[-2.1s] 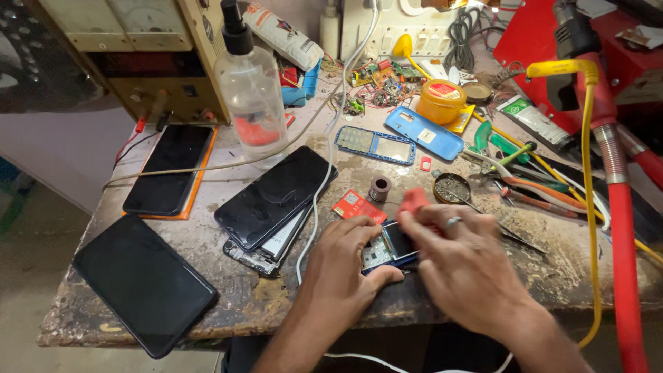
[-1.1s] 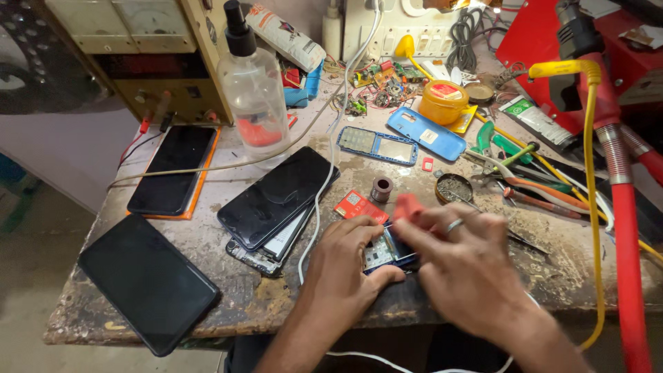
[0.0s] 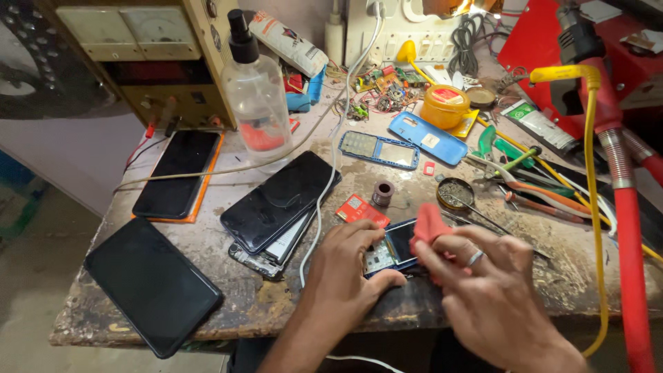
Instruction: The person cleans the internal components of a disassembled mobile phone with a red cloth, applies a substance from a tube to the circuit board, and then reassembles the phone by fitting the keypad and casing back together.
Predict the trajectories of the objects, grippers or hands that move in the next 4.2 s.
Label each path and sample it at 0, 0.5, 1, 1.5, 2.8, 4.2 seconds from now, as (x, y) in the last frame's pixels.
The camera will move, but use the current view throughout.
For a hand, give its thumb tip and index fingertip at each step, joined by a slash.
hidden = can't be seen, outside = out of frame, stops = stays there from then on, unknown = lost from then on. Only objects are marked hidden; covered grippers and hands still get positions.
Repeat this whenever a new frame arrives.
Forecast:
red cloth: (430, 226) (431, 229) (411, 207) (418, 215) (429, 234) (427, 218)
left hand: (401, 284)/(380, 234) (401, 284)/(377, 233) (396, 281)/(377, 233) (396, 282)/(378, 234) (393, 280)/(375, 234) (385, 274)/(372, 231)
right hand: (446, 291)/(415, 244) (445, 286)/(413, 250) (411, 265)/(400, 220) (411, 279)/(407, 226) (408, 300)/(412, 246) (390, 278)/(419, 219)

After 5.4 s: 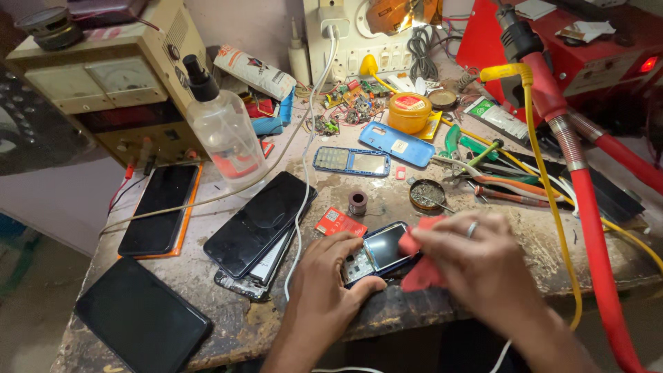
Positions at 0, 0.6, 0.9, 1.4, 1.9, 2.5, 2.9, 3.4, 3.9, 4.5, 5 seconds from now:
red cloth: (424, 259) (400, 261) (377, 250) (392, 255) (415, 254) (400, 250) (439, 228) (456, 223) stops
opened blue keypad phone with exposed circuit board: (371, 257) (372, 257) (362, 265) (365, 258) (374, 257) (372, 257) (371, 243) (389, 249) (379, 236) (383, 253) (386, 256)
left hand: (381, 284)/(355, 243) (381, 285)/(357, 242) (375, 282)/(357, 241) (375, 283)/(359, 240) (385, 287)/(362, 238) (386, 288)/(357, 222) (385, 267)/(351, 209) (383, 256)/(377, 219) (369, 250)/(352, 213) (384, 296)/(369, 240) (392, 289)/(395, 242)
right hand: (425, 255)/(417, 235) (408, 282)/(390, 254) (367, 296)/(382, 236) (361, 349)/(382, 256) (405, 286)/(424, 229) (423, 273)/(411, 250) (445, 234)/(457, 199) (426, 224)/(419, 204) (414, 246)/(411, 222) (418, 292)/(414, 220) (467, 156)/(455, 140)

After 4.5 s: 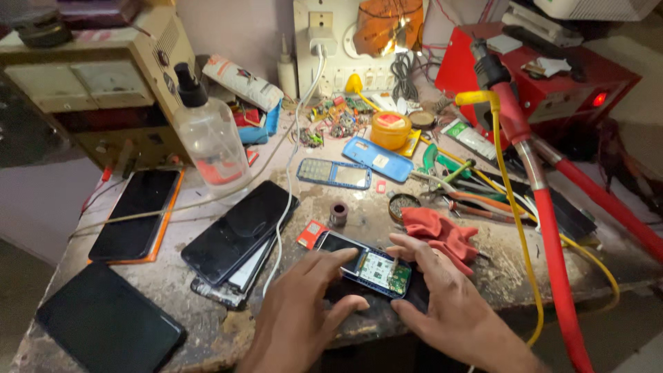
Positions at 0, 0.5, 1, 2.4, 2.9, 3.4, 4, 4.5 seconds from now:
opened blue keypad phone with exposed circuit board: (363, 264) (365, 268) (352, 274) (303, 270) (303, 270) (303, 270) (352, 273) (353, 273)
white and green glue tube: (471, 140) (471, 140) (468, 132) (506, 227) (498, 243) (488, 237) (461, 244) (475, 246)
left hand: (362, 307)/(349, 252) (371, 301)/(374, 254) (370, 312)/(366, 256) (398, 237)/(395, 267) (396, 252)/(391, 256) (333, 249)/(333, 250) (370, 298)/(347, 252) (372, 302)/(348, 246)
right hand: (395, 304)/(394, 232) (444, 174)/(434, 158) (471, 145)/(473, 144) (482, 238)/(470, 217) (462, 250)/(462, 220) (452, 240)/(461, 221) (423, 256)/(425, 243) (437, 253)/(439, 241)

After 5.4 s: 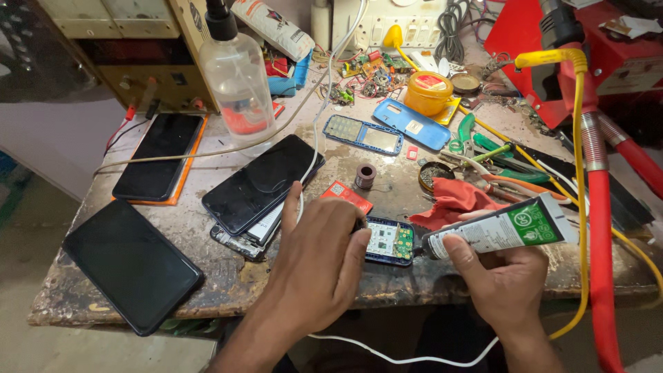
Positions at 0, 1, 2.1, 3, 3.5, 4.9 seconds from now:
white and green glue tube: (497, 230) (524, 235) (519, 241) (517, 246) (515, 246) (522, 271)
small black tube cap: hidden (369, 243) (411, 262) (410, 260) (409, 262) (424, 255)
left hand: (362, 235)/(357, 226) (374, 251)/(373, 226) (419, 272)/(426, 253) (417, 267)/(424, 250) (417, 268)/(423, 253) (434, 267)/(423, 241)
right hand: (450, 240)/(458, 224) (509, 243)/(504, 209) (538, 257)/(500, 218) (535, 256)/(500, 222) (533, 257)/(498, 223) (496, 285)/(510, 243)

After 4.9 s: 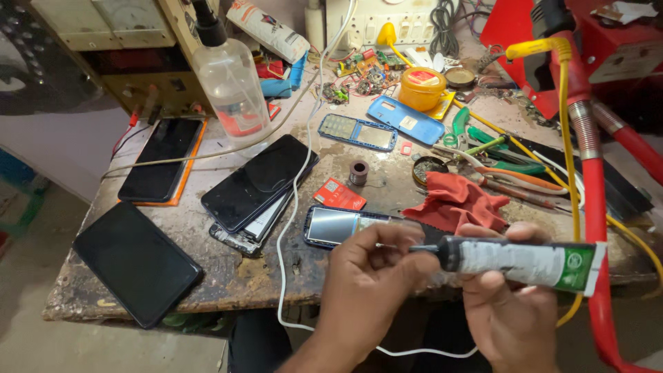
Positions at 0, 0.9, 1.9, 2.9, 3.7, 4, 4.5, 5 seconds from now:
white and green glue tube: (520, 263) (531, 281) hidden hidden hidden hidden hidden hidden
left hand: (432, 261)/(421, 236) (444, 261)/(432, 257) (376, 268)/(384, 230) (407, 301)/(400, 244) (423, 319)/(406, 248) (428, 318)/(406, 251) (427, 324)/(382, 237) (420, 320)/(378, 236)
right hand: (494, 277)/(509, 236) (503, 293)/(524, 253) (430, 271)/(435, 207) (420, 286)/(411, 235) (416, 271)/(406, 239) (413, 269)/(406, 236) (412, 272)/(411, 240) (424, 303)/(410, 248)

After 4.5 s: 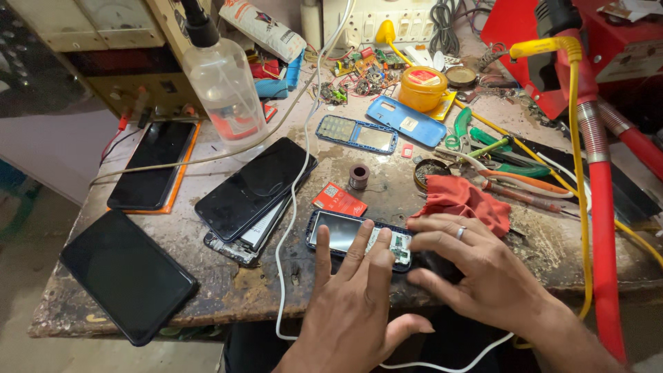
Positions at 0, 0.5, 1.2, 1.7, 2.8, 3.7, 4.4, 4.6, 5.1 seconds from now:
opened blue keypad phone with exposed circuit board: (360, 240) (362, 240) (364, 242) (360, 249) (368, 229) (394, 200) (387, 202) stops
left hand: (430, 330)/(384, 241) (423, 326)/(379, 241) (405, 307)/(383, 273) (382, 263)/(396, 258) (394, 278)/(366, 226) (399, 251)/(404, 232) (392, 250)/(398, 230) (394, 250)/(399, 223) (396, 251)/(403, 229)
right hand: (413, 277)/(413, 244) (426, 309)/(412, 252) (405, 288)/(411, 222) (395, 300)/(419, 222) (410, 270)/(392, 243) (413, 250)/(404, 233) (410, 252)/(400, 228) (406, 251)/(396, 227) (414, 253)/(398, 225)

